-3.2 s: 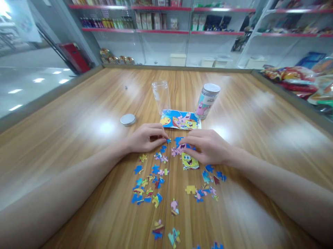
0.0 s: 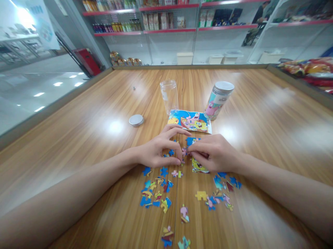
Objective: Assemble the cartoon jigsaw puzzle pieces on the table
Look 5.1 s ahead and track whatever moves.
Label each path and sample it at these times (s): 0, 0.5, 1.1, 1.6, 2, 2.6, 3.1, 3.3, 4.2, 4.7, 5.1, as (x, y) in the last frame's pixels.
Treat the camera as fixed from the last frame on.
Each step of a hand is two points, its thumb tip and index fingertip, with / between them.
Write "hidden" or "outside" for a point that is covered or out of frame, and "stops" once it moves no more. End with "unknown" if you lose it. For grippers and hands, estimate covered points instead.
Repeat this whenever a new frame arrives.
pink and green puzzle piece: (177, 174) (177, 174) (183, 172) (184, 157) (192, 157) (188, 158) (186, 158) (182, 171) stops
left hand: (181, 165)/(181, 162) (180, 163)/(188, 157) (179, 170)/(191, 156) (181, 163)/(184, 157) (179, 164)/(188, 158) (180, 172)/(196, 161) (177, 168)/(190, 156) (172, 168)/(187, 160) (173, 159)/(179, 159) (175, 159)/(177, 156) (177, 158)/(176, 155)
right hand: (194, 154)/(188, 155) (189, 176)/(182, 175) (188, 176)/(185, 169) (193, 158)/(192, 157) (198, 143)/(193, 142) (198, 142)/(193, 140) (197, 143)/(192, 140) (197, 143)/(192, 140) (196, 143)/(191, 141) (190, 151)/(191, 139) (197, 143)/(192, 136)

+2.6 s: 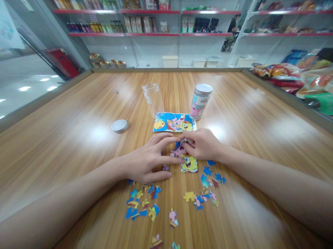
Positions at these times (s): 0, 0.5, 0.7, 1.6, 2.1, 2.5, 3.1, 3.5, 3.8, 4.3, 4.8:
pink and green puzzle piece: (174, 160) (172, 161) (168, 175) stops
pink puzzle piece with green stripe: (166, 167) (166, 167) (166, 167) (163, 163) (166, 160) (167, 159) (167, 163) (169, 163) (172, 162) stops
left hand: (169, 176)/(183, 162) (165, 172)/(177, 159) (160, 173)/(174, 162) (161, 163)/(167, 162) (163, 163)/(165, 160) (165, 161)/(164, 158) (165, 164)/(165, 161) (166, 168)/(167, 162) (169, 167)/(169, 160) (170, 166)/(171, 159) (167, 167)/(171, 163)
right hand: (185, 143)/(180, 142) (184, 144)/(179, 141) (184, 144)/(179, 142) (183, 145)/(179, 142) (177, 153)/(178, 141) (184, 144)/(180, 138) stops

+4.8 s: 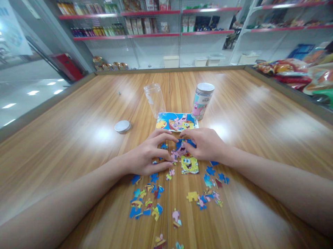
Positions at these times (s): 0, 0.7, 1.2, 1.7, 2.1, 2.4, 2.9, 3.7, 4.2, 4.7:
dark red and blue puzzle piece: (158, 191) (158, 191) (158, 191) (158, 191) (158, 191) hidden hidden hidden (169, 188) (169, 187)
yellow puzzle piece: (192, 196) (192, 196) (192, 196) (182, 195) (181, 190) (182, 190) (182, 190) hidden hidden hidden
left hand: (170, 166)/(173, 163) (165, 167)/(177, 163) (171, 187)/(187, 155) (179, 207)/(195, 156) (175, 183)/(185, 147) (174, 193)/(188, 152) (176, 186)/(187, 149) (166, 201)/(187, 150) (168, 197)/(187, 153) (164, 192)/(185, 151)
right hand: (186, 143)/(181, 137) (185, 143)/(181, 137) (188, 145)/(184, 140) (205, 213)/(212, 195) (190, 183)/(200, 175) (190, 201)/(193, 186) (191, 190)/(197, 179) (190, 204)/(185, 191) (178, 199)/(179, 204) (185, 201)/(168, 200)

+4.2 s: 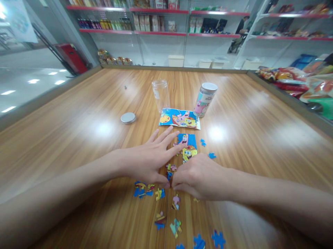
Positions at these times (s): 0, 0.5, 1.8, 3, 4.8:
pink and green puzzle piece: (171, 167) (171, 167) (168, 162) stops
left hand: (168, 183)/(188, 145) (165, 179)/(187, 143) (172, 170)/(184, 137) (173, 169)/(187, 141) (173, 168)/(186, 141)
right hand: (177, 185)/(178, 190) (184, 186)/(168, 185) (181, 188)/(182, 187) (180, 186)/(176, 191) outside

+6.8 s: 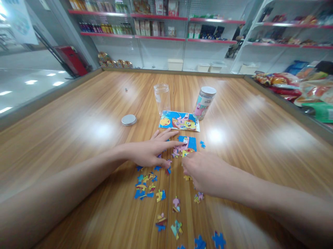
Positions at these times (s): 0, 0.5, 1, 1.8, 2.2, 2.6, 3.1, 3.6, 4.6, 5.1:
clear plastic jar: (162, 100) (162, 100) (162, 100) (160, 97) (141, 105) stops
pink and green puzzle piece: (168, 163) (168, 163) (169, 164) (177, 154) stops
left hand: (171, 168)/(187, 144) (166, 150)/(182, 141) (167, 168)/(174, 163) (177, 154)/(176, 155) (173, 148)/(180, 145) (175, 154)/(180, 151) (175, 155)/(179, 152) stops

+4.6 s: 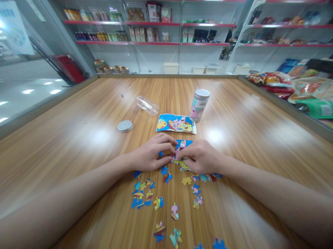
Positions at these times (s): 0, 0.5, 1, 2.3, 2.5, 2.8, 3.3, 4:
left hand: (172, 160)/(175, 157) (172, 160)/(175, 157) (167, 162)/(178, 166) (170, 162)/(179, 166) (170, 161)/(179, 166) (167, 160)/(178, 166) (162, 155)/(175, 160) (164, 154)/(173, 162)
right hand: (188, 157)/(178, 159) (187, 157)/(177, 161) (187, 156)/(178, 159) (178, 203)/(178, 203) (174, 197)/(167, 195) (176, 181)/(181, 185) (179, 173)/(181, 176) (173, 214)/(178, 206)

